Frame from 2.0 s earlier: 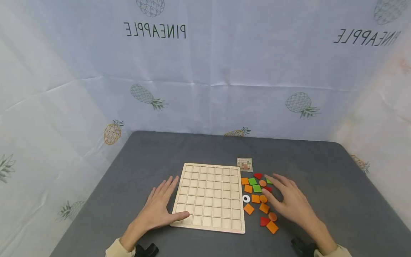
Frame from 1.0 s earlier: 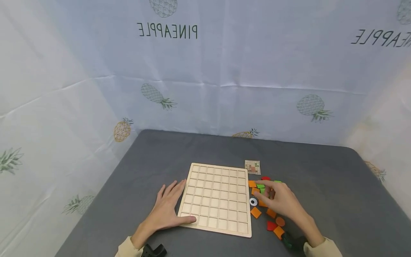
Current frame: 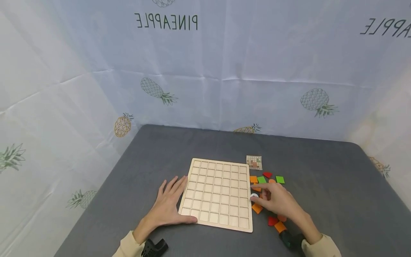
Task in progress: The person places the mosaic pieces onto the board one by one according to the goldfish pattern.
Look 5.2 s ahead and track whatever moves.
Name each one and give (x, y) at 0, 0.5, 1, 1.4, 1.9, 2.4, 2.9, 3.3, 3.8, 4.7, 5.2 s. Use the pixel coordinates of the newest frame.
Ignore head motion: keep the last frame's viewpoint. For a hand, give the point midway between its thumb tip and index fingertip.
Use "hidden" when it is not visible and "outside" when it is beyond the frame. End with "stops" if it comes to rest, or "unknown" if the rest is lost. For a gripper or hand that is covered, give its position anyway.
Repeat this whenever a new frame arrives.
salmon-orange round mosaic piece: (272, 181) (272, 181) (272, 181) (272, 181) (272, 181) (272, 181) (272, 181) (271, 180) (257, 171) (201, 179) (191, 188)
right hand: (252, 197) (257, 191) (257, 215) (258, 216) (272, 197) (274, 186) (273, 184) (271, 182) (257, 173) (200, 181) (190, 190)

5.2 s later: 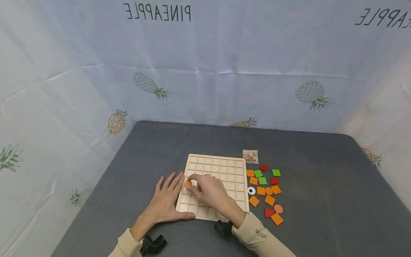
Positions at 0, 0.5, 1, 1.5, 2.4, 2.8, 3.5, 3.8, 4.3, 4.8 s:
right hand: (187, 187) (185, 192) (185, 191) (186, 191) (186, 190) (190, 189) (235, 185) (250, 186) (268, 190) (270, 195)

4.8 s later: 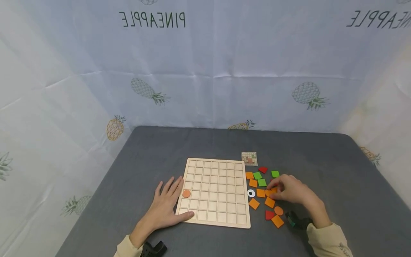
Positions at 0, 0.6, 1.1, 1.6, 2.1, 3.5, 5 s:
bright orange round mosaic piece: (268, 193) (269, 193) (269, 193) (269, 194) (270, 195) (239, 173) (193, 171)
right hand: (270, 197) (269, 198) (268, 199) (268, 201) (268, 201) (237, 176) (189, 174)

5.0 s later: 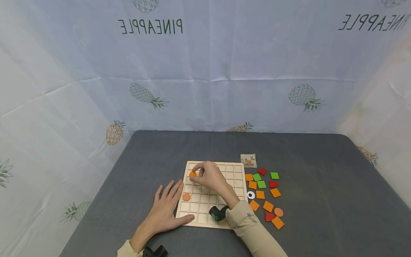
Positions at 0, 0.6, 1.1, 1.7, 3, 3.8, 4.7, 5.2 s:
right hand: (189, 177) (186, 182) (186, 182) (187, 182) (206, 185) (230, 190) (272, 201) (274, 216)

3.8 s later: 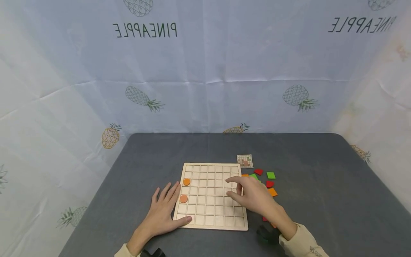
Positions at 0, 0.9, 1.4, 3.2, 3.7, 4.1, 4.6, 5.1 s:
salmon-orange round mosaic piece: (275, 211) (275, 211) (275, 211) (276, 208) (275, 205) (271, 201) (253, 192) (223, 192)
right hand: (226, 191) (268, 200) (270, 216) (277, 214) (276, 211) (271, 207) (252, 199) (223, 196)

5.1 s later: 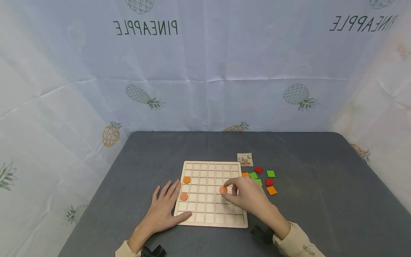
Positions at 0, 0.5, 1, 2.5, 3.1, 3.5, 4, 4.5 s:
salmon-orange round mosaic piece: (223, 190) (201, 195) (195, 201) (192, 206) stops
right hand: (223, 194) (200, 200) (195, 204) (190, 209) (190, 210) (190, 210) (190, 211) (208, 209)

